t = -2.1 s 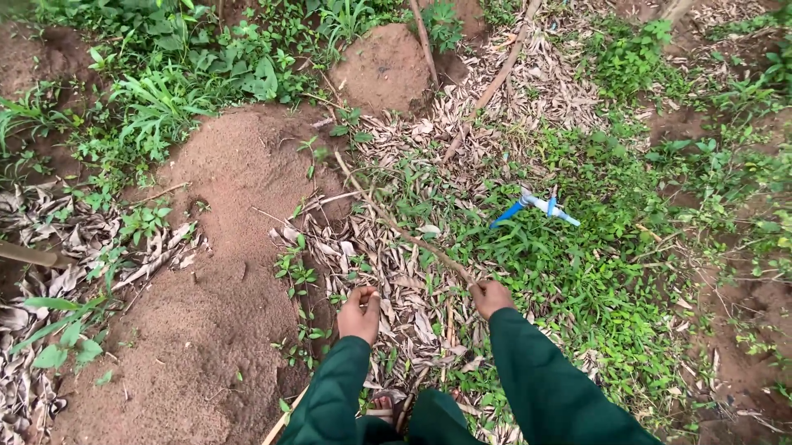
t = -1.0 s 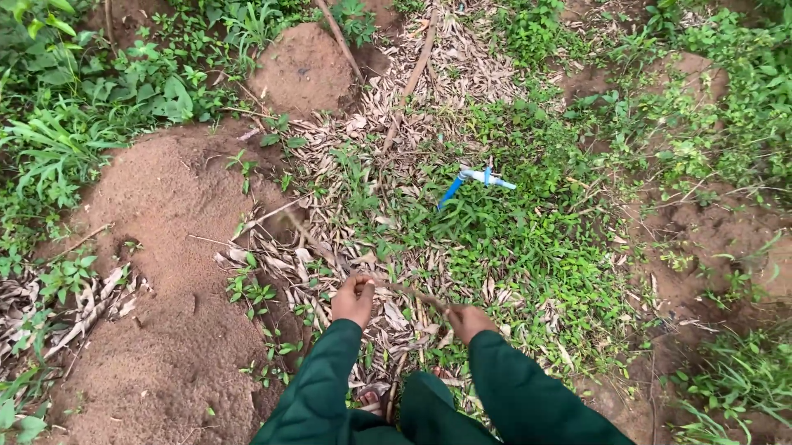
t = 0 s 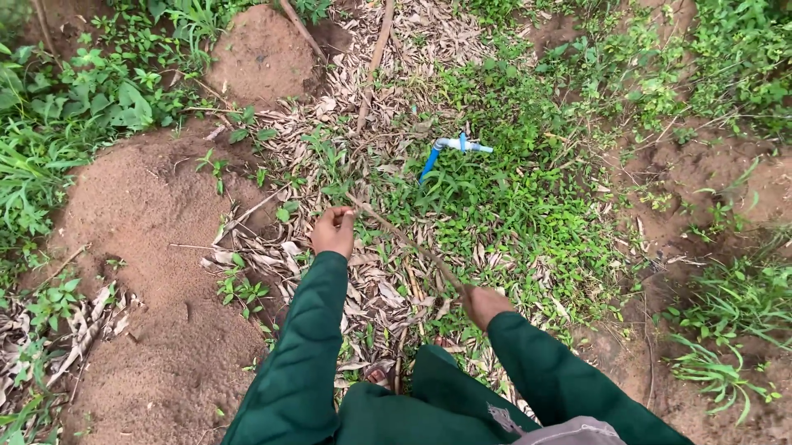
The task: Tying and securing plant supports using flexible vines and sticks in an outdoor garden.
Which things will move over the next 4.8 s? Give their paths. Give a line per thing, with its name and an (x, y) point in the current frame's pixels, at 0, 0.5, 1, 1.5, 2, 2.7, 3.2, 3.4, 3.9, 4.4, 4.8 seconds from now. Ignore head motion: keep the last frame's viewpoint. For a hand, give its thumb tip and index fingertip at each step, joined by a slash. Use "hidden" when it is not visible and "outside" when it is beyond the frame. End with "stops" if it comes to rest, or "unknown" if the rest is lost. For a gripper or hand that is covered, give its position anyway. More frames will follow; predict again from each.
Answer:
long curved wooden stick: (458, 286) (432, 272) (447, 281) (485, 265) (528, 283) (536, 285) (519, 269) (593, 279) (683, 270) (646, 320) (635, 385)
left hand: (349, 213)/(346, 211) (322, 240)/(320, 237) (361, 226)/(358, 224) (375, 225)/(373, 224) (388, 230)/(385, 228) (410, 230)/(407, 227) (415, 236)/(413, 233) (424, 247)/(421, 244) (483, 289)/(477, 286) (514, 355)/(505, 348) outside
right hand: (463, 297)/(468, 300) (440, 282)/(442, 284) (457, 287)/(456, 285) (494, 280)/(496, 279) (531, 290)/(533, 289) (535, 289)/(544, 291) (522, 276)/(521, 267) (604, 288)/(598, 277) (686, 276)/(686, 267) (662, 326)/(652, 316) (599, 434)/(597, 427)

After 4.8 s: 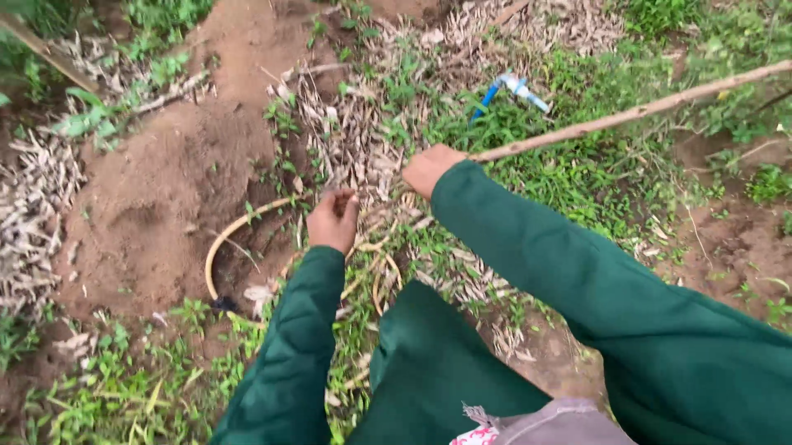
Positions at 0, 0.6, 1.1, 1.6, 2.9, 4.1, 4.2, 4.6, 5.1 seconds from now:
long curved wooden stick: (476, 157) (391, 206) (279, 220) (298, 172) (320, 206) outside outside (264, 20) outside
flexible yellow hose: (371, 247) (371, 247) (371, 247) (371, 247) (395, 218) (330, 45) (338, 101) (410, 205) (410, 205)
left hand: (355, 198)/(350, 192) (405, 210)/(389, 191) (290, 226)/(282, 227) (303, 173)/(296, 170) (323, 208)/(317, 210) outside (245, 2)/outside (268, 25)/(263, 18) (358, 1)/outside
right hand: (426, 183)/(429, 179) (406, 212)/(400, 197) (398, 177)/(401, 172) (367, 186)/(359, 178) (367, 204)/(368, 199) outside (301, 56)/(322, 35) (313, 39)/(311, 45) outside

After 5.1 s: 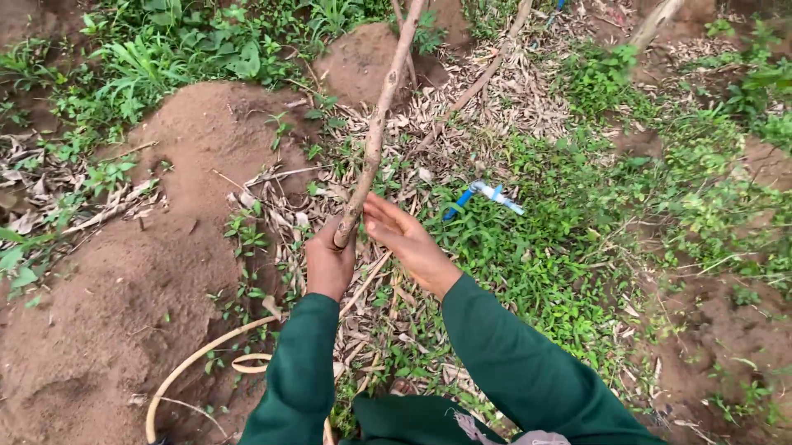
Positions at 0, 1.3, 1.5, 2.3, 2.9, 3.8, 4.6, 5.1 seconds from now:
long curved wooden stick: (351, 216) outside outside outside outside outside outside outside
left hand: (354, 231)/(353, 223) (460, 41)/(459, 36) (474, 25)/(476, 20) outside outside outside outside outside
right hand: (370, 226)/(362, 201) outside outside outside outside outside outside outside

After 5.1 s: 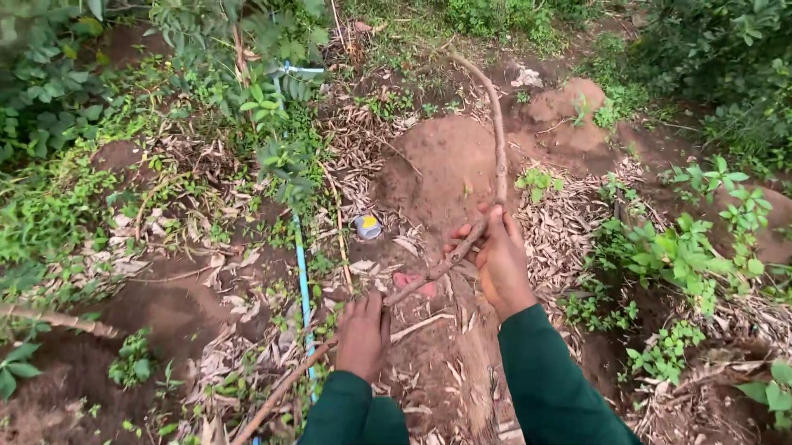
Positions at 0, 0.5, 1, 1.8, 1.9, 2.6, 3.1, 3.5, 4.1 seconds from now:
long curved wooden stick: (445, 265) (421, 150) (383, 94) (230, 41) (190, 46) outside outside hidden hidden
left hand: (385, 312)/(377, 302) (380, 187)/(375, 178) (353, 136)/(350, 131) (252, 133)/(238, 134) (216, 126)/(197, 127) (128, 31)/(120, 33) outside (327, 7)/(331, 14) (339, 35)/(339, 36)
right hand: (498, 211)/(479, 211) (457, 116)/(449, 123) (403, 58)/(395, 62) (224, 45)/(230, 55) (190, 58)/(196, 67) outside (245, 5)/(237, 14) (339, 30)/(335, 39) (397, 44)/(397, 53)

